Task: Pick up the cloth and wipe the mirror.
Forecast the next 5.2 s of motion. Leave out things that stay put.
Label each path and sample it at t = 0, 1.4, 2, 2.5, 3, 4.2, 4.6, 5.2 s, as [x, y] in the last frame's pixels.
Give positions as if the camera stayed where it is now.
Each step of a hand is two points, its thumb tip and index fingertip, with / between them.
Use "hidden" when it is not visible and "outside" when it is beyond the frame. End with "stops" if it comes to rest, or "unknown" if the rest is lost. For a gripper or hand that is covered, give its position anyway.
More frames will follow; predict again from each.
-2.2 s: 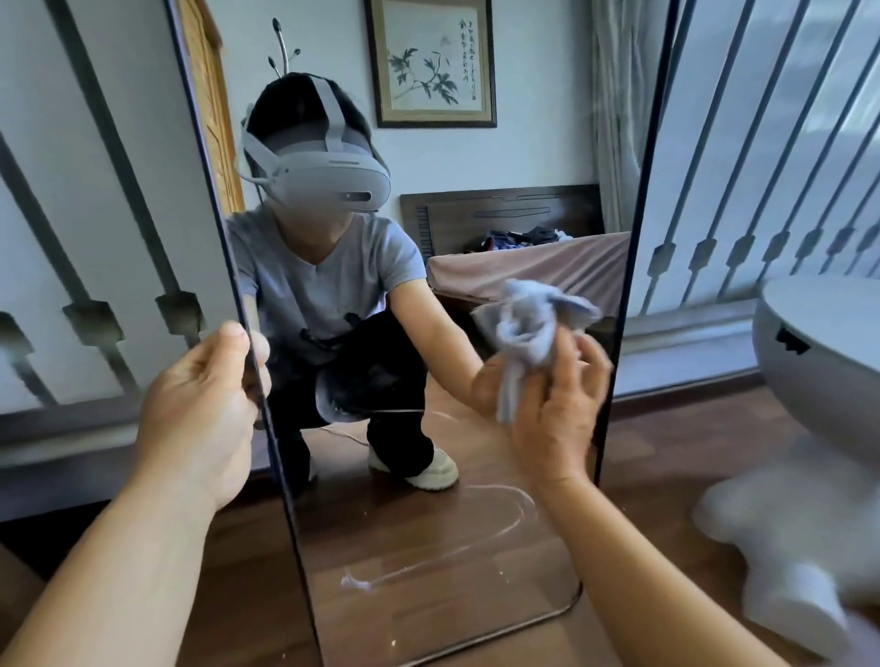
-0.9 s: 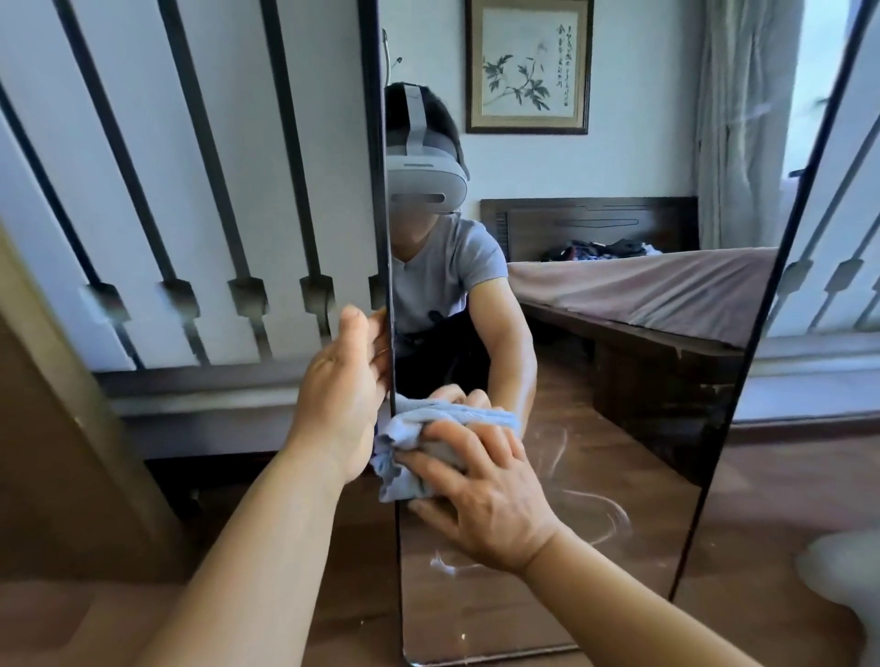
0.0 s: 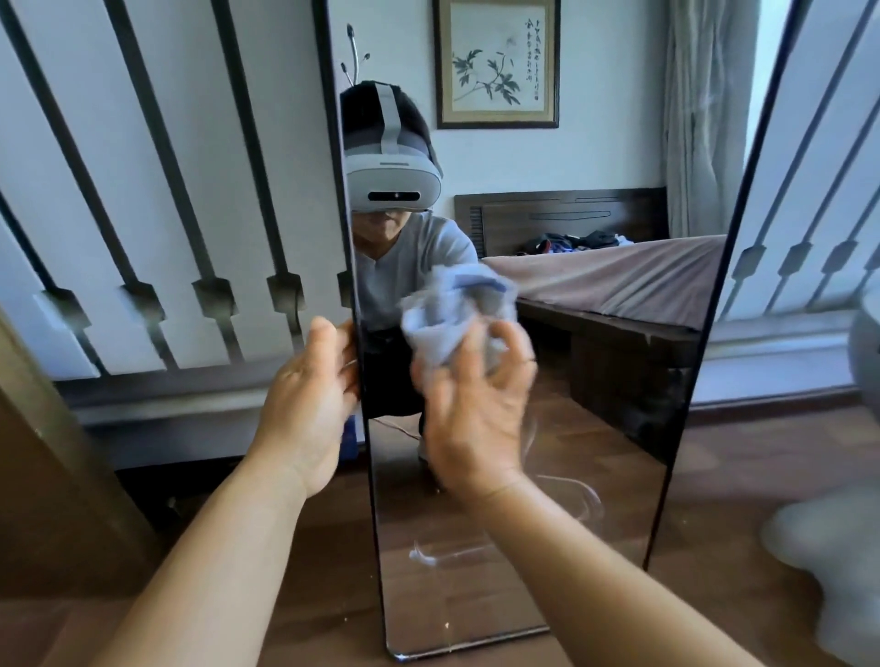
light blue cloth: [454, 316] [428, 418] [623, 409] [527, 435] [401, 484] [496, 497] [636, 522] [376, 574]
left hand: [327, 318]/[377, 326] [347, 353]/[383, 364] [359, 377]/[389, 389] [365, 396]/[384, 392] [365, 436]/[395, 447] [376, 457]/[381, 442] [377, 458]/[384, 444] [374, 453]/[389, 458]
right hand: [437, 363]/[467, 313] [433, 451]/[446, 414] [614, 428]/[640, 404] [512, 457]/[545, 430] [427, 495]/[416, 475] [511, 521]/[514, 489] [622, 530]/[638, 521] [405, 589]/[397, 555]

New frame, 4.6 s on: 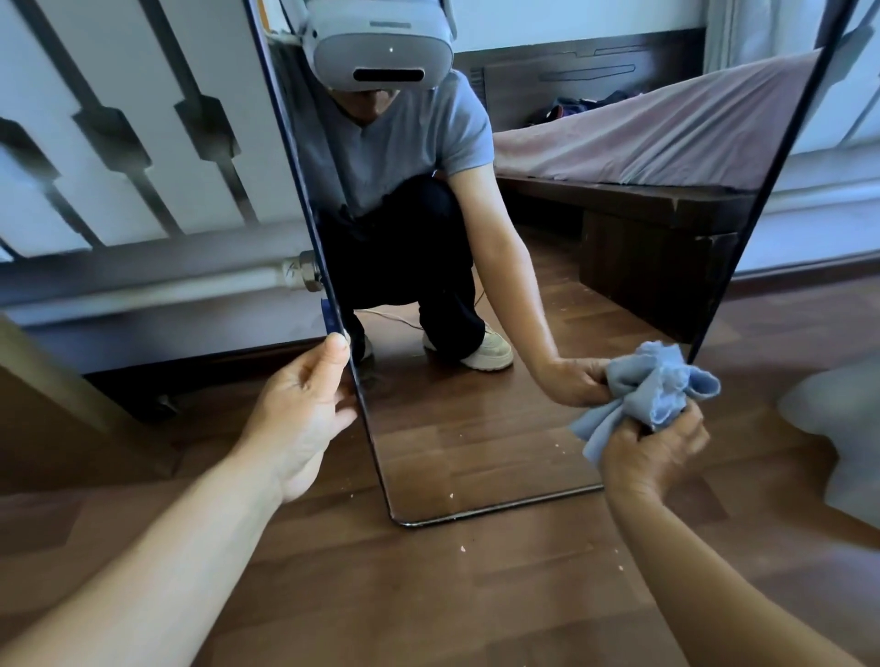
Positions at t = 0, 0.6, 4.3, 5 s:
light blue cloth: [653, 395] [367, 458] [360, 499] [396, 497]
left hand: [346, 333]/[359, 321] [346, 330]/[368, 337] [359, 344]/[378, 370] [353, 351]/[367, 346]
right hand: [637, 403]/[655, 394] [401, 470]/[388, 438] [379, 498]/[379, 471] [414, 495]/[398, 478]

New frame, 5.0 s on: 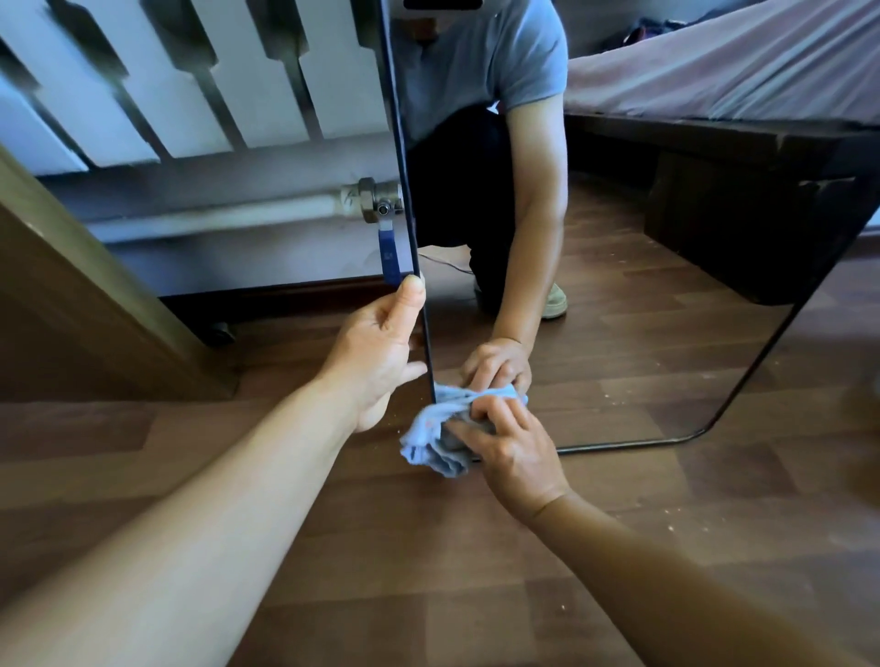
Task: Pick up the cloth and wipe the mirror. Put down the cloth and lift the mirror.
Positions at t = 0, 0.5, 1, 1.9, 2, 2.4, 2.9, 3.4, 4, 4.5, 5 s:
light blue cloth: [447, 433] [533, 436] [695, 446] outside outside hidden hidden hidden hidden hidden hidden
left hand: [417, 278]/[429, 277] [415, 273]/[419, 275] [420, 270]/[436, 303] [718, 80]/[738, 148] outside/[806, 65] unknown
right hand: [466, 434]/[449, 416] [536, 449]/[531, 432] [715, 439]/[698, 419] [849, 198]/[830, 164] outside unknown

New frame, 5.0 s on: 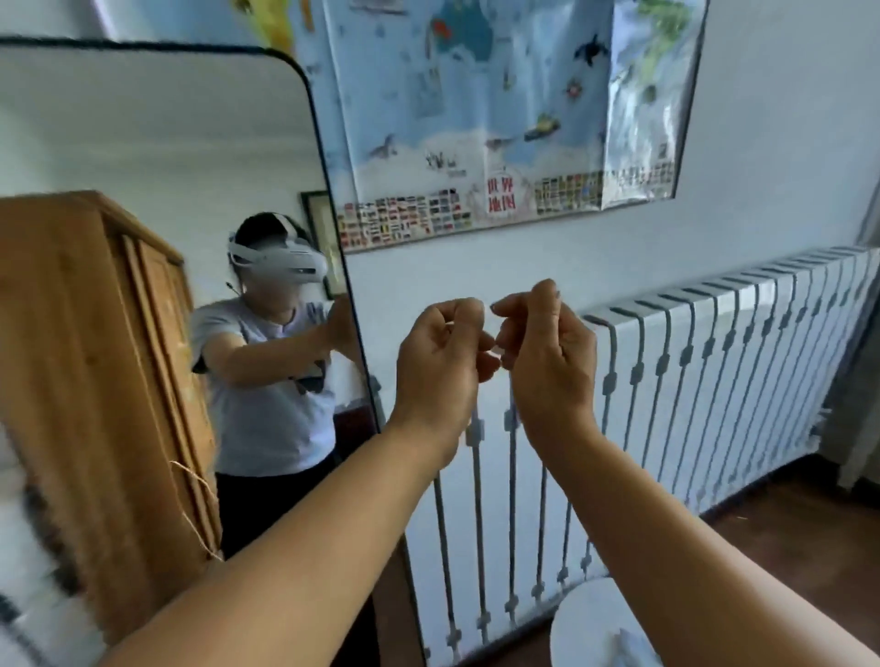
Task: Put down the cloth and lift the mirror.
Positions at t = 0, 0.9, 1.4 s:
left hand: [475, 298]/[486, 313] outside outside
right hand: [541, 282]/[491, 315] [250, 241]/[231, 243] [364, 306]/[384, 305]

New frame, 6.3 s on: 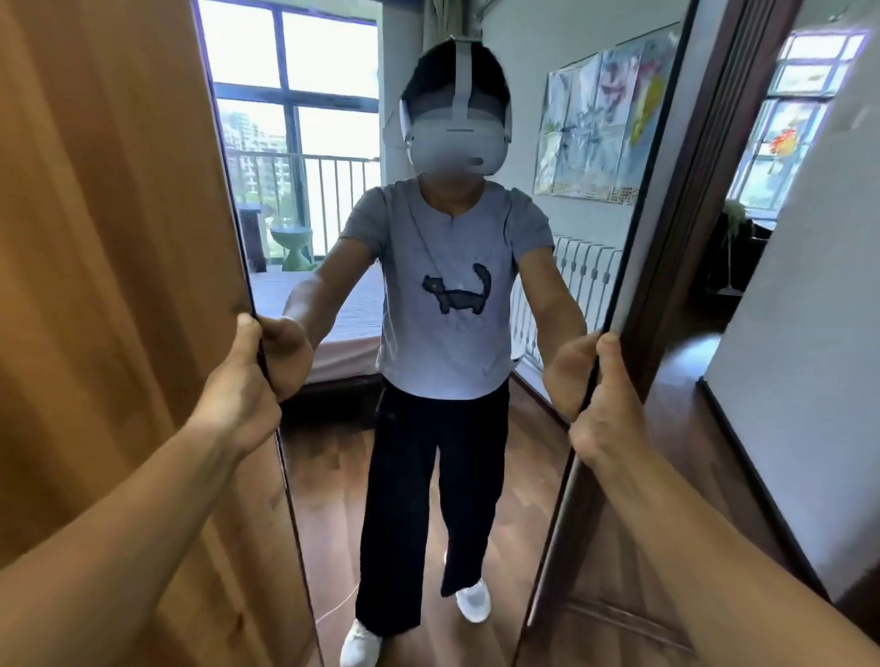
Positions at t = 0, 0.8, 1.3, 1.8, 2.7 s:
black-framed full-length mirror: [433, 358] [433, 335] [433, 325] [434, 322] [439, 278]

